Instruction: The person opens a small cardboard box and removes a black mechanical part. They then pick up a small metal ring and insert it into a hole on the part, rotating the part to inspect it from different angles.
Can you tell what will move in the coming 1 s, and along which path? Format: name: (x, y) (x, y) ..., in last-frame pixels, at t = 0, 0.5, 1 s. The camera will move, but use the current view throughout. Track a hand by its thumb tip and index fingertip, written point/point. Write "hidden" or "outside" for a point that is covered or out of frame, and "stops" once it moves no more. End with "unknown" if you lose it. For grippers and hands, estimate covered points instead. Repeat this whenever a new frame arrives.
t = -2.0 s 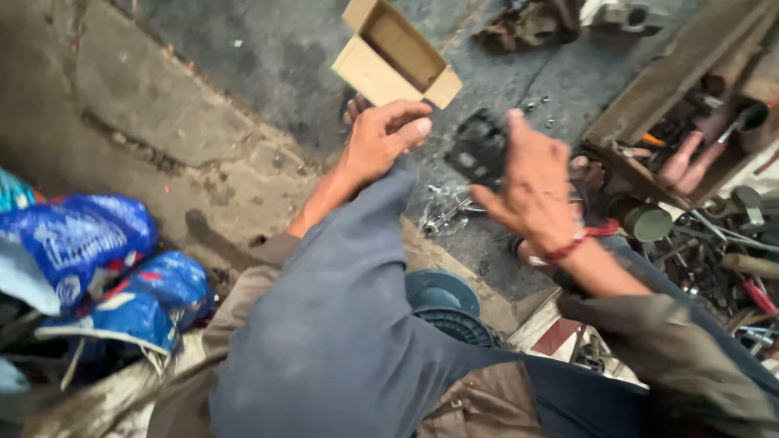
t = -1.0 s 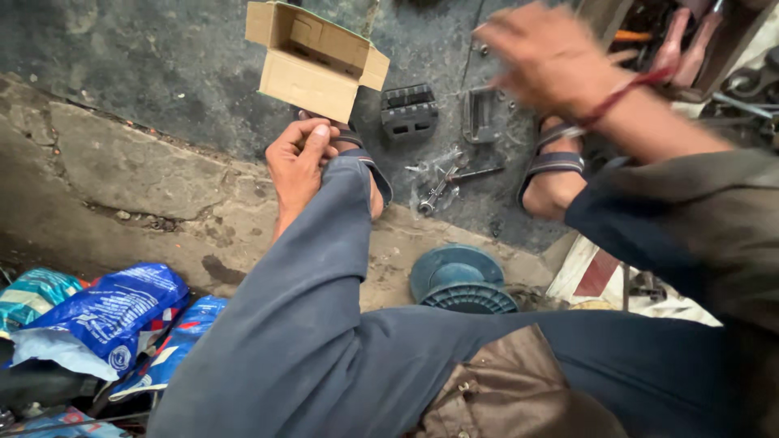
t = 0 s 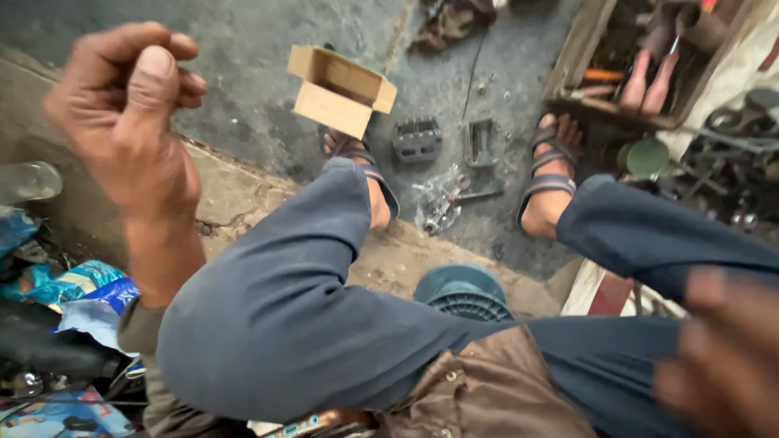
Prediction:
left hand: (158, 55)/(163, 52) (377, 237)/(376, 160) (526, 133)/(570, 36)
right hand: (581, 161)/(561, 123) (603, 188)/(589, 149) (517, 138)/(528, 70)

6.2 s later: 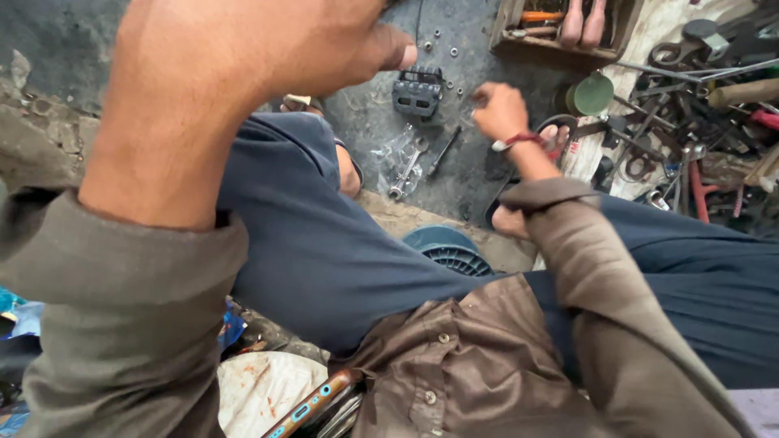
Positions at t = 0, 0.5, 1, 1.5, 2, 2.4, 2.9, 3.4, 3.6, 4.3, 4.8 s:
dirty grey rag: hidden hidden (471, 255) (471, 255) (481, 238) (488, 263) (497, 268) (519, 279) (542, 292) (543, 327) (593, 373)
right hand: (480, 108)/(476, 94) (580, 97)/(576, 75) outside (561, 305)/(572, 299) (537, 302)/(546, 287) (526, 313)/(550, 302) (531, 302)/(516, 315) (528, 306)/(544, 300) (549, 309)/(571, 313) (512, 305)/(507, 312) (593, 343)/(591, 344)

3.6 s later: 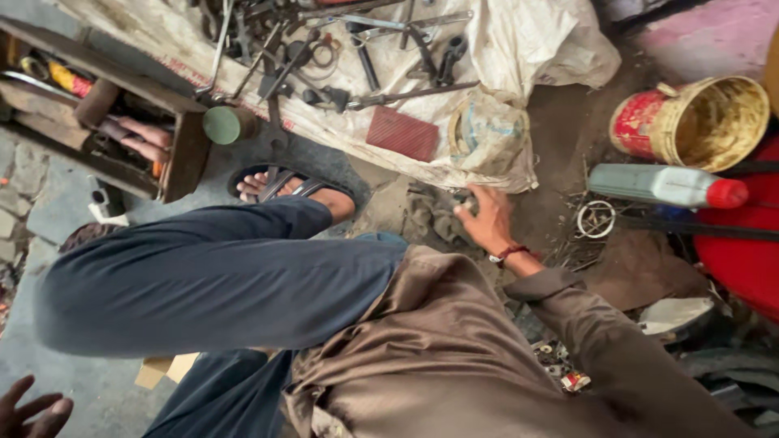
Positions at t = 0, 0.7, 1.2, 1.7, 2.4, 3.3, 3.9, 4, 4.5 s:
dirty grey rag: (433, 214) (460, 232) (472, 236) (472, 236) (472, 236) (472, 236) hidden hidden hidden
small tub wrapped in plastic: (489, 133) (489, 133) (479, 133) (484, 130) (618, 73) (700, 100) hidden hidden hidden
left hand: (79, 383)/(22, 369) (69, 404)/(27, 382) (89, 377)/(44, 361) (74, 405)/(25, 385) (81, 374)/(25, 366) (88, 394)/(50, 373) outside outside outside
right hand: (451, 209)/(460, 181) (453, 237)/(467, 235) (517, 132)/(523, 129) (515, 137)/(516, 132) (582, 105)/(586, 101) (617, 75)/(617, 84) (320, 208)/(320, 181) (283, 220)/(277, 193) (248, 238)/(228, 218)

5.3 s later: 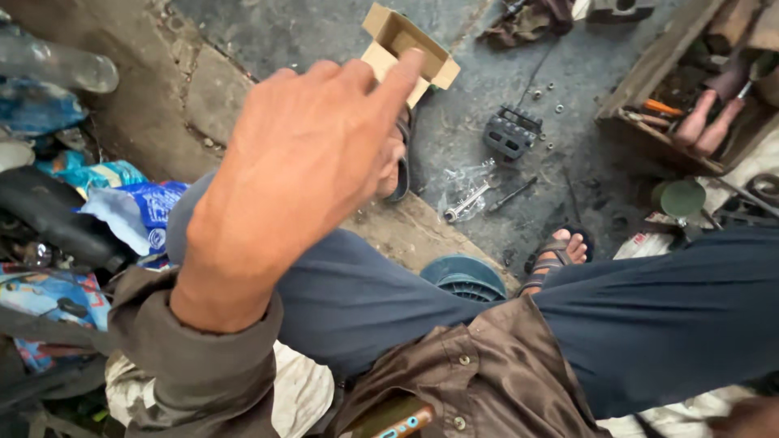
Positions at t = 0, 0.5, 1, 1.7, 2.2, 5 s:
small cardboard box: (411, 51) (411, 51) (460, 12) (442, 26) (382, 72) (382, 72)
left hand: (395, 142)/(414, 49) (317, 138)/(323, 89) (293, 123)/(295, 49) (270, 134)/(237, 35) (228, 130)/(201, 51) (339, 111)/(348, 68)
right hand: (599, 212)/(611, 164) (424, 133)/(405, 85) (480, 43)/(478, 32) (460, 65)/(469, 55) (487, 57)/(479, 19) (479, 185)/(490, 128)

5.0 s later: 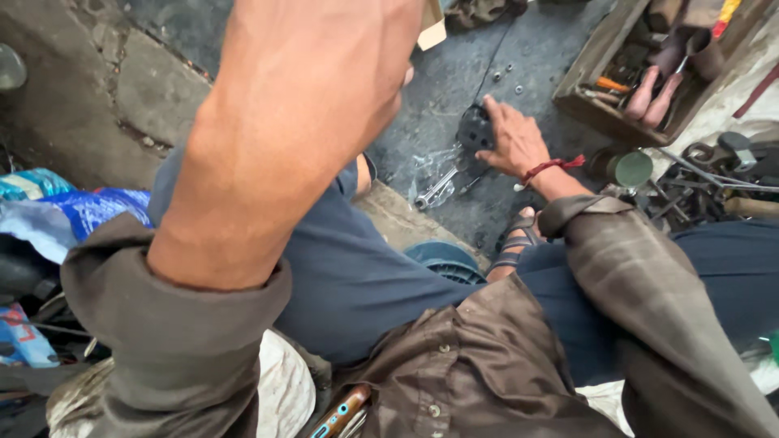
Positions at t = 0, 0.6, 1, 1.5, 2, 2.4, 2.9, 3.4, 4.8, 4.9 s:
black plastic pedal: (476, 129) (475, 139) (368, 215) (508, 237) (474, 246) (448, 257) (452, 153) hidden (423, 135) (429, 135)
left hand: (381, 49)/outside (384, 65)/outside (411, 44)/outside (429, 57)/(431, 54) (435, 71)/(446, 47) (409, 181)/(473, 58) (462, 83)/(470, 56) unknown
right hand: (477, 155)/(491, 94) (477, 164)/(497, 95) (550, 180)/(564, 46) (615, 227)/(687, 55) (587, 223)/(667, 63) (547, 231)/(587, 97) (483, 190)/(500, 55) (476, 161)/(478, 148) (434, 172)/(419, 165) (432, 172)/(421, 165)

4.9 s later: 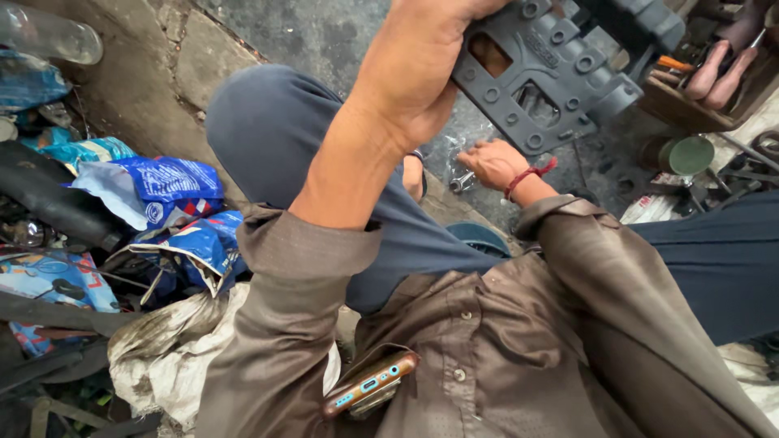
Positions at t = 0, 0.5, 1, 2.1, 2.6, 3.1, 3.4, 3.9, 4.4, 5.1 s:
black plastic pedal: (556, 69) (572, 76) (572, 78) (572, 88) (595, 104) (594, 103) (601, 103) (615, 110) (618, 75) (460, 82)
small silver wrench: (463, 181) (463, 181) (464, 184) (515, 225) stops
left hand: outside outside/(527, 6) (522, 2)/(534, 10) (496, 23)/(499, 37) (533, 29)/(540, 47) (528, 38)/(530, 58) (530, 40)/(529, 60) (542, 52)/(537, 73) outside outside
right hand: (477, 169)/(467, 162) (479, 172)/(463, 161) (478, 171)/(459, 168) (493, 182)/(490, 181) (487, 177)/(490, 176) (487, 174)/(488, 173) (483, 176)/(487, 175) (487, 176)/(487, 173) (490, 173)/(498, 170) (542, 118)/(554, 105)

